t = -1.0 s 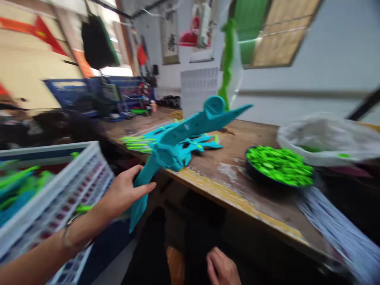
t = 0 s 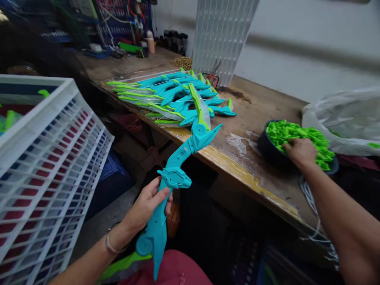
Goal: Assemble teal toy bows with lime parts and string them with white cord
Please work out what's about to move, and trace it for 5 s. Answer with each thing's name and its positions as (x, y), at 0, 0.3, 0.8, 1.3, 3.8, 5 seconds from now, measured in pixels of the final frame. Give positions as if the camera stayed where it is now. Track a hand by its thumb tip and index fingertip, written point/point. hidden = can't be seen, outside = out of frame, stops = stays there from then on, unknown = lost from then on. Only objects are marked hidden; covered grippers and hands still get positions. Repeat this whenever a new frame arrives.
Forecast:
teal toy bow with lime tips: (174, 177) (173, 182) (178, 193) (181, 195) (159, 202) (163, 214)
left hand: (173, 187)/(172, 188) (174, 191)/(173, 186) (178, 198)/(180, 201) (180, 202)/(183, 206) (155, 202)/(164, 229) (166, 219)/(172, 225)
right hand: (281, 139)/(284, 144) (287, 133)/(289, 131) (182, 203)/(185, 202) (186, 208)/(185, 208) unknown

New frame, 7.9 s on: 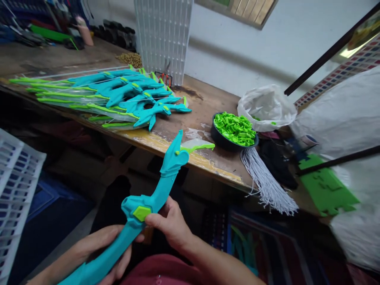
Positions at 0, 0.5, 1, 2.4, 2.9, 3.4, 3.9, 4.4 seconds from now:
teal toy bow with lime tips: (138, 212) (132, 216) (143, 222) (144, 248) (133, 250) stops
small lime plastic cap: hidden (127, 216) (142, 225) (145, 250) (135, 255) stops
white cord: hidden hidden hidden (174, 209) (191, 225) (184, 217) stops
left hand: (122, 225)/(137, 239) (119, 239)/(130, 227) (138, 243)/(139, 235) (129, 270)/(136, 260) (120, 269)/(123, 264) (114, 268)/(120, 257) stops
right hand: (144, 218)/(149, 203) (208, 185)/(206, 185) (251, 180)/(253, 183) (193, 181)/(195, 181) (218, 178)/(219, 177) (203, 176)/(202, 180) stops

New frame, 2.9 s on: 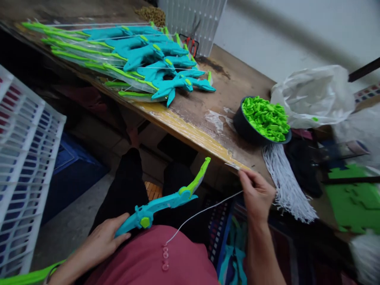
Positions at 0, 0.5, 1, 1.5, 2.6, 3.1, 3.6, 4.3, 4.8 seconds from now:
teal toy bow with lime tips: (143, 218) (142, 218) (142, 218) (142, 219) (153, 208) (160, 212) (170, 217) (138, 263) (148, 254)
small lime plastic cap: (145, 222) (143, 222) (143, 222) (143, 222) (154, 214) hidden hidden hidden hidden
white cord: (202, 211) (195, 202) (194, 202) (194, 203) (195, 209) hidden hidden (68, 234) (71, 237)
left hand: (131, 232)/(133, 227) (126, 228)/(131, 220) (126, 229)/(132, 219) (126, 229)/(131, 218) (140, 217)/(142, 215) (55, 192)/(49, 190) (74, 181)/(102, 183) (22, 240)/(72, 231) (40, 230)/(82, 227)
right hand: (241, 172)/(241, 171) (223, 167)/(220, 170) (219, 165)/(217, 168) (221, 166)/(218, 170) (225, 166)/(222, 166) unknown

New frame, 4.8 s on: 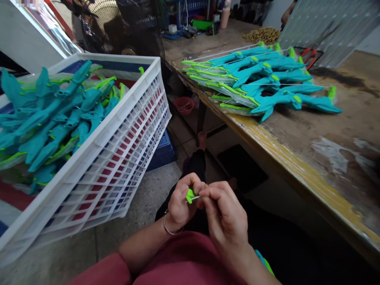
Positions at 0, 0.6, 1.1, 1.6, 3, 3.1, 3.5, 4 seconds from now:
teal toy bow with lime tips: (259, 257) (265, 255) (241, 258) (228, 253) (239, 256) (237, 256) (221, 246) (220, 244)
white cord: (196, 198) (278, 236) (221, 198) (275, 251) (283, 260) (282, 260) (280, 261) (277, 257)
left hand: (188, 183)/(195, 195) (193, 183)/(214, 181) (203, 179)/(210, 181) (206, 184)/(207, 190) (206, 187)/(204, 195) (206, 186)/(204, 195) stops
right hand: (206, 196)/(198, 198) (208, 187)/(204, 182) (235, 183)/(232, 188) (210, 190)/(209, 193) (212, 187)/(212, 193) (213, 188)/(210, 194) (211, 191)/(207, 192) (214, 192)/(212, 197)

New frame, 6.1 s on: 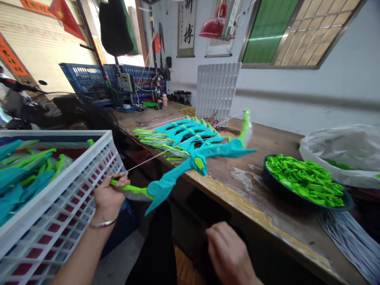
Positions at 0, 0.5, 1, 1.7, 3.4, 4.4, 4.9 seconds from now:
teal toy bow with lime tips: (198, 162) (206, 147) (207, 147) (209, 146) (221, 155) stops
small lime plastic cap: (199, 163) (212, 147) (212, 147) (212, 147) hidden hidden (224, 154)
teal toy bow with lime tips: hidden hidden hidden hidden hidden outside (67, 186)
left hand: (113, 176)/(113, 177) (151, 130)/(155, 131) unknown
right hand: (214, 235)/(207, 235) (238, 197)/(238, 202) stops

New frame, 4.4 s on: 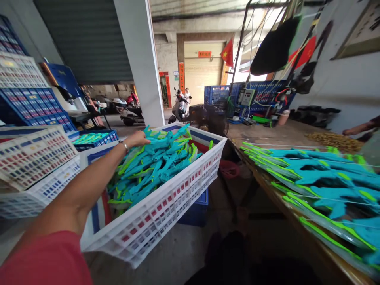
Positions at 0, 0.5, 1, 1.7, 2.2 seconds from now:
teal toy bow with lime tips: (159, 139) (219, 176) outside hidden hidden

